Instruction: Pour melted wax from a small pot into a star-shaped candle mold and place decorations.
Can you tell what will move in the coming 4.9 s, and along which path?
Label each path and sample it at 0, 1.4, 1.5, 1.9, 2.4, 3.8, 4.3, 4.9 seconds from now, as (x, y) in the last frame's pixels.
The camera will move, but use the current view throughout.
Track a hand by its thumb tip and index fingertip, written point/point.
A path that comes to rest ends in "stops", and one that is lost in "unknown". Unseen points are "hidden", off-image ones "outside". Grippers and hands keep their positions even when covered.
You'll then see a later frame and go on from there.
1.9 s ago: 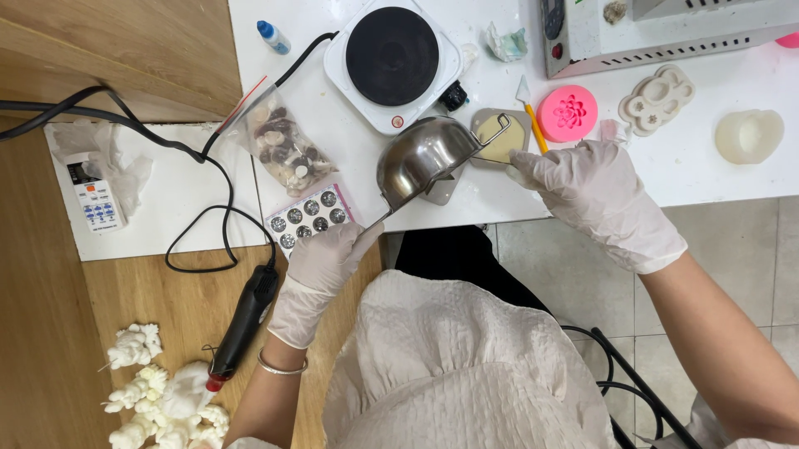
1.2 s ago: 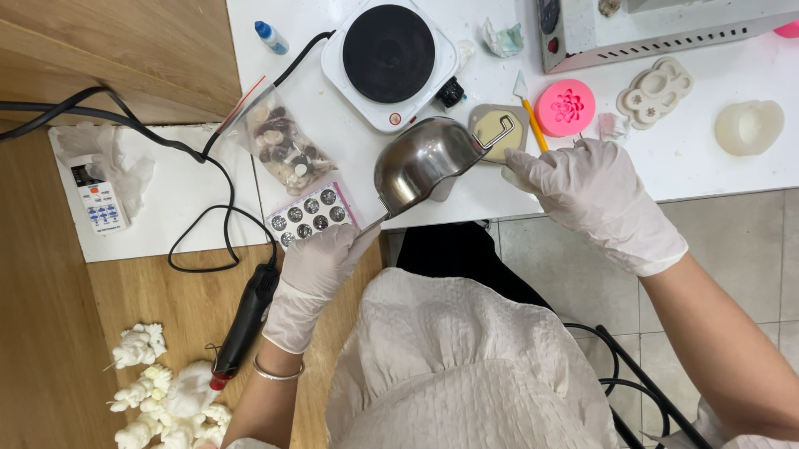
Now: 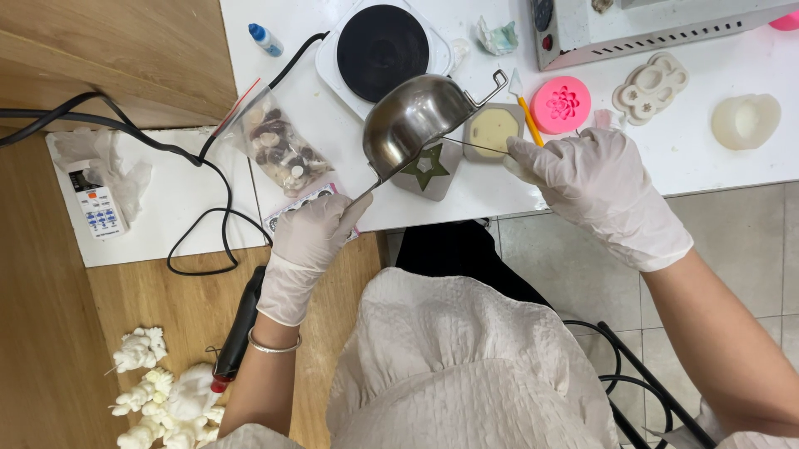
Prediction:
small steel melting pot: (415, 122) (435, 146) (436, 145) (433, 142) (432, 140) (411, 145) stops
long gold spoon: (478, 147) (504, 154) (504, 155) (487, 161) (477, 169) (461, 173) (459, 183) (461, 179)
left hand: (360, 207)/(346, 215) (374, 221)/(348, 228) (374, 220)/(348, 228) (375, 216)/(350, 226) (377, 214)/(351, 224) (361, 221)/(340, 234) stops
right hand: (527, 163)/(515, 139) (529, 165)/(524, 143) (528, 166)/(524, 144) (525, 173)/(517, 150) (523, 185)/(517, 160) (496, 185)/(491, 162) (499, 198)/(494, 170) (505, 198)/(497, 169)

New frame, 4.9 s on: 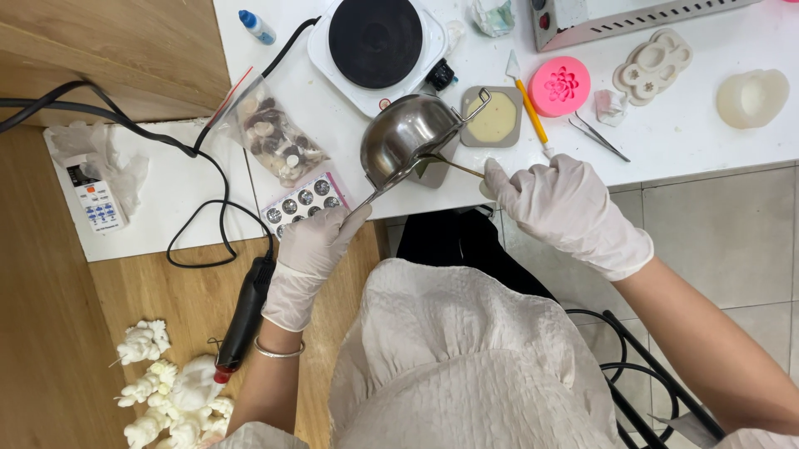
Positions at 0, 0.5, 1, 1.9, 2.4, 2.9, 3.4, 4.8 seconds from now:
small steel melting pot: (408, 138) (409, 135) (402, 130) (390, 130) (387, 129) (361, 123) (350, 126) (390, 125)
long gold spoon: (462, 168) (459, 176) (454, 176) (460, 170) (449, 172) (447, 173) (445, 175) (453, 160)
left hand: (364, 214)/(345, 228) (364, 212)/(344, 227) (353, 219)/(362, 206) (341, 221)/(355, 202) (344, 215)/(349, 203) (343, 210)/(339, 213) (339, 214)/(334, 217) (341, 218)/(350, 203)
right hand: (507, 186)/(498, 157) (507, 190)/(496, 164) (496, 187)/(495, 169) (498, 179)/(491, 153) (485, 180)/(481, 155) (490, 189)/(473, 165) (488, 195)/(475, 168) (491, 171)/(475, 141)

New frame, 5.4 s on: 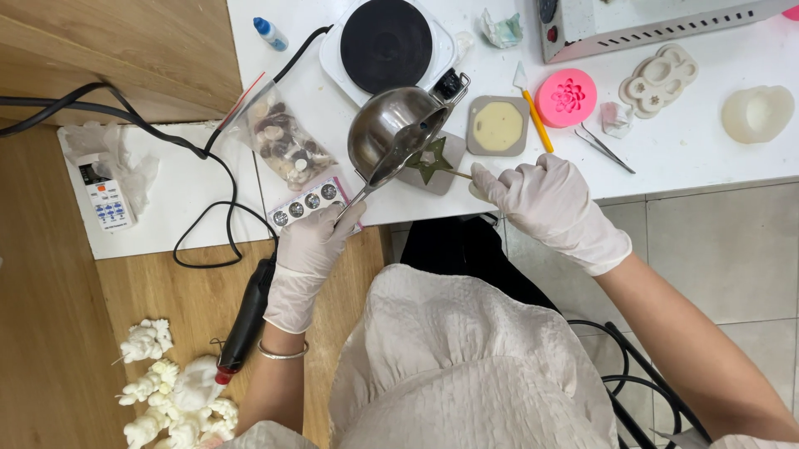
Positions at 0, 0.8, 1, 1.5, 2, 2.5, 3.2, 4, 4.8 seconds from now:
small steel melting pot: (397, 135) (394, 130) (393, 131) (390, 130) (388, 129) (384, 129) (366, 124) (340, 134) (340, 159)
long gold spoon: (457, 173) (452, 172) (458, 174) (449, 175) (448, 175) (446, 174) (443, 178) (453, 165) (443, 186)
left hand: (354, 213)/(343, 221) (350, 216)/(350, 209) (355, 214)/(341, 221) (353, 215)/(342, 216) (356, 210)/(340, 219) (355, 209)/(340, 217) (352, 210)/(346, 208) (347, 218)/(354, 242) (356, 234)/(363, 262)
right hand: (495, 188)/(480, 161) (493, 184)/(474, 158) (496, 187)/(478, 162) (498, 186)/(468, 162) (495, 185)/(467, 159) (496, 188)/(465, 159) (488, 201)/(462, 169) (479, 161)/(475, 177) (483, 206)/(484, 210)

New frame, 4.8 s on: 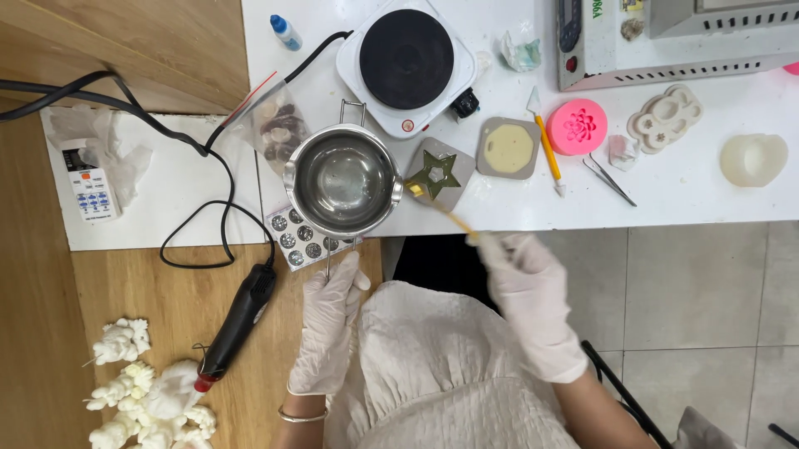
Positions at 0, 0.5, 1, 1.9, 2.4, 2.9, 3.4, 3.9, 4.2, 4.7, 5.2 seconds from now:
small steel melting pot: (343, 182) (341, 181) (338, 170) (317, 139) (305, 136) (338, 67) (354, 25) (361, 31) stops
long gold spoon: (446, 213) (413, 192) (470, 164) (467, 164) (470, 168) (498, 154) (382, 44) (389, 58) stops
curved metal tweezers: (609, 181) (609, 181) (609, 181) (609, 181) (609, 181) (609, 181) (609, 181) (609, 181) (584, 162) (663, 167) (741, 3)
left hand: (353, 257)/(359, 286) (352, 254)/(360, 282) (352, 244)/(360, 270) (336, 211)/(349, 237) (329, 209)/(342, 235) (340, 159)/(349, 194) (350, 112)/(376, 131) (322, 121)/(336, 128) (345, 194)/(325, 182) (672, 142)/(662, 120) (572, 191)/(568, 171)
right hand: (486, 239)/(486, 242) (443, 217)/(448, 211) (500, 173)/(511, 169) (496, 174)/(501, 170) (497, 185)/(504, 179) (537, 182)/(538, 189) (405, 42)/(416, 54) (606, 147)/(631, 146) (586, 171)/(604, 160) (687, 160)/(678, 148) (711, 12)/outside

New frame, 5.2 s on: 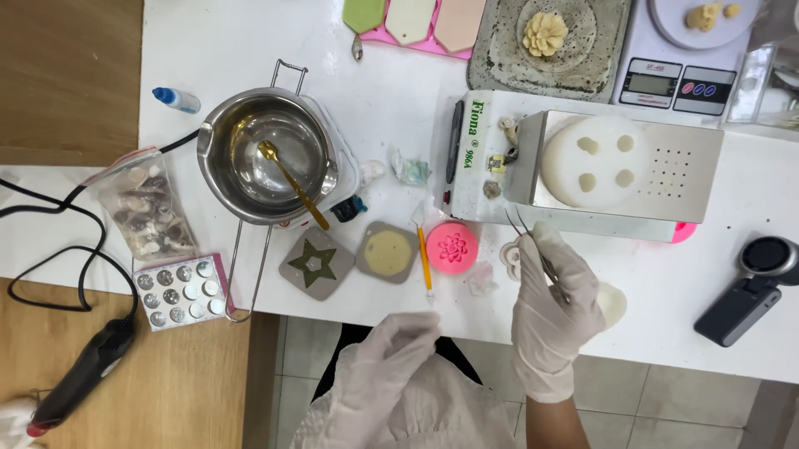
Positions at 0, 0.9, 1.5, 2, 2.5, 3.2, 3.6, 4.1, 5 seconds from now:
curved metal tweezers: (539, 256) (479, 239) (362, 294) (335, 337) (343, 346) (302, 332) (290, 326) (284, 313) (284, 301)
small crumpled grayish wad: (492, 190) (511, 197) (462, 258) (386, 308) (396, 312) (335, 286) (325, 282) (328, 274) (325, 266)
left hand: (426, 346)/(430, 323) (325, 369)/(332, 353) (298, 379)/(294, 362) (283, 370)/(265, 321) (291, 368)/(277, 312) (290, 393)/(288, 370) (279, 389)/(276, 369) stops
right hand: (524, 251)/(543, 241) (529, 240)/(521, 229) (438, 293)/(426, 281) (405, 326)/(400, 315) (397, 334)/(384, 330) (343, 316)/(352, 311) (330, 318)/(326, 311) (333, 309)/(325, 300) (328, 292)/(324, 285)

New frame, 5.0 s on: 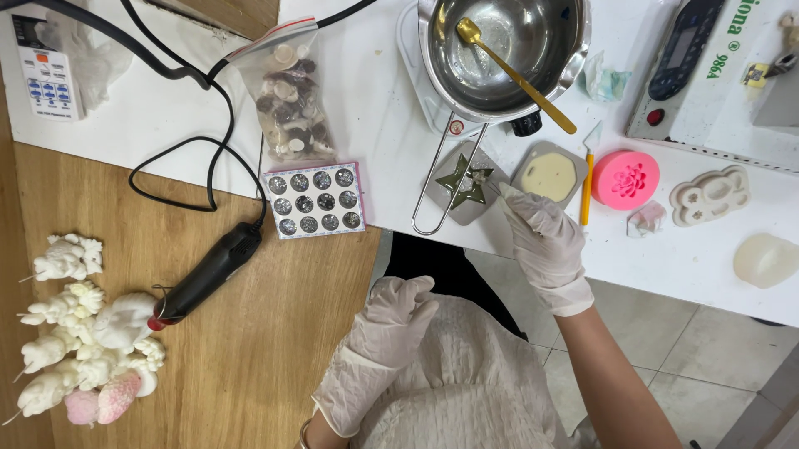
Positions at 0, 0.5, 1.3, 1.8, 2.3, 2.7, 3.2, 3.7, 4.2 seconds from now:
curved metal tweezers: (513, 203) (526, 195) (540, 186) (537, 188) (542, 190) (568, 203) (573, 214) (518, 213) (506, 208)
left hand: (428, 307)/(426, 283) (429, 305)/(426, 284) (456, 237)/(453, 220) (473, 184)/(476, 158) (471, 184)/(475, 161) (467, 187)/(474, 169) (464, 189)/(481, 170) (466, 194)/(479, 176) (431, 243)/(420, 239)
right hand: (506, 205)/(510, 195) (514, 197)/(523, 189) (525, 184)/(532, 178) (523, 186)/(530, 182) (529, 189)/(535, 182) (553, 196)/(563, 196) (559, 206)/(566, 203) (504, 212)/(510, 191) (507, 207)/(509, 192)

